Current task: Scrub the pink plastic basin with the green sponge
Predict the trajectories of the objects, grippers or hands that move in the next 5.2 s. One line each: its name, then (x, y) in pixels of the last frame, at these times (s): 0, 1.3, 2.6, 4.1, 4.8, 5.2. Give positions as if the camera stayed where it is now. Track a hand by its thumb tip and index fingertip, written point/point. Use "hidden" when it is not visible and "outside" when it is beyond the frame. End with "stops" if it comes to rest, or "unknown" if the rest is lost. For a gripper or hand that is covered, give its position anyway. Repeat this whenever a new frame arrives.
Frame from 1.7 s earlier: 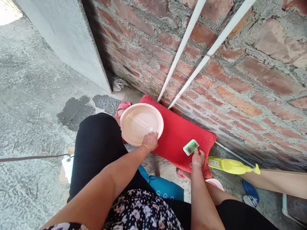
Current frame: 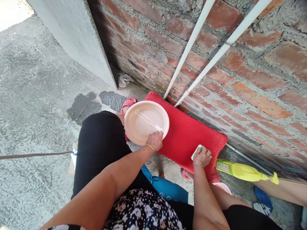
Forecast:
green scrubbing sponge: (197, 153) (167, 139) (202, 156) (185, 145) (172, 144) (201, 157)
right hand: (199, 146)/(201, 145) (166, 141)/(166, 138) (205, 149)/(206, 148) (185, 142)/(187, 139) (171, 148)/(171, 144) (199, 152)/(210, 151)

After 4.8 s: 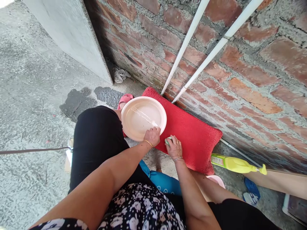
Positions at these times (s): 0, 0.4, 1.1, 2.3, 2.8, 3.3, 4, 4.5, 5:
green scrubbing sponge: (169, 140) (197, 151) (186, 130) (187, 125) (187, 119) (207, 131) (179, 132) (186, 136) (199, 137)
right hand: (168, 144)/(168, 140) (195, 147)/(205, 146) (183, 133)/(188, 128) (186, 130)/(192, 125) (184, 121)/(191, 118) (203, 132)/(211, 130) (180, 137)/(182, 133) (185, 139)/(189, 136) (197, 138)/(203, 138)

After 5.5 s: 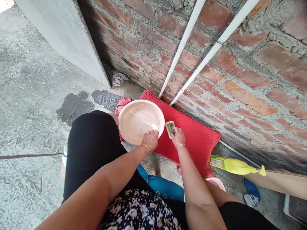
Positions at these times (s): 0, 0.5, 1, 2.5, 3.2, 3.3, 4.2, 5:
green scrubbing sponge: (171, 129) (172, 140) (171, 119) (187, 145) (190, 146) (181, 142) (171, 145) (186, 145)
right hand: (172, 133)/(173, 129) (176, 145)/(175, 142) (173, 124)/(173, 121) (185, 148)/(187, 147) (188, 149)/(191, 147) (180, 147)/(182, 144) (171, 149)/(172, 146) (190, 148)/(195, 148)

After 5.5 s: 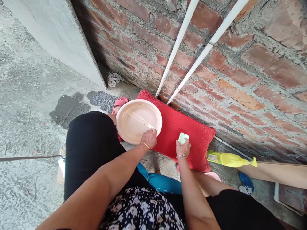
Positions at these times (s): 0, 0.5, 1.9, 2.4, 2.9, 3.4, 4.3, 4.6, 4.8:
green scrubbing sponge: (183, 139) (190, 150) (170, 145) (174, 143) (182, 147) (161, 140) (164, 141) (185, 148) (189, 146)
right hand: (176, 140)/(184, 138) (184, 150)/(190, 148) (166, 150)/(171, 144) (169, 147)/(174, 143) (177, 150)/(183, 147) (159, 145)/(162, 140) (162, 146)/(165, 141) (180, 151)/(184, 148) (183, 148)/(188, 147)

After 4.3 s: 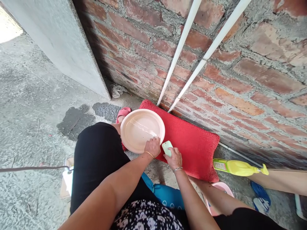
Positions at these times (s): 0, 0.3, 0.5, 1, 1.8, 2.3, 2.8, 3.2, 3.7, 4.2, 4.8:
green scrubbing sponge: (168, 149) (190, 156) (194, 154) (176, 144) (173, 140) (188, 145) (187, 143) (184, 142) (190, 144) (172, 134) (197, 155)
right hand: (166, 154)/(169, 149) (184, 159)/(189, 157) (188, 157)/(193, 155) (173, 148)/(177, 145) (169, 144)/(173, 141) (182, 146)/(188, 146) (180, 144)/(186, 144) (178, 143)/(184, 143) (184, 145)/(190, 145) (167, 137)/(172, 135) (190, 154)/(196, 155)

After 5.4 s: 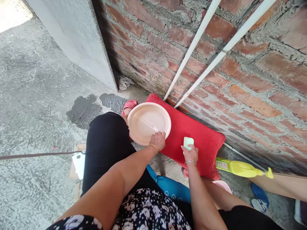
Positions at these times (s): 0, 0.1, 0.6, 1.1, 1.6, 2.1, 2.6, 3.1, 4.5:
green scrubbing sponge: (189, 144) (197, 151) (176, 130) (200, 150) (173, 135) (202, 155) (173, 140) (193, 149) (187, 140)
right hand: (182, 146)/(188, 146) (190, 151)/(196, 152) (171, 134)/(176, 132) (193, 149)/(199, 150) (169, 140)/(173, 137) (194, 154)/(200, 155) (170, 145)/(173, 142) (186, 150)/(192, 151) (185, 146)/(188, 142)

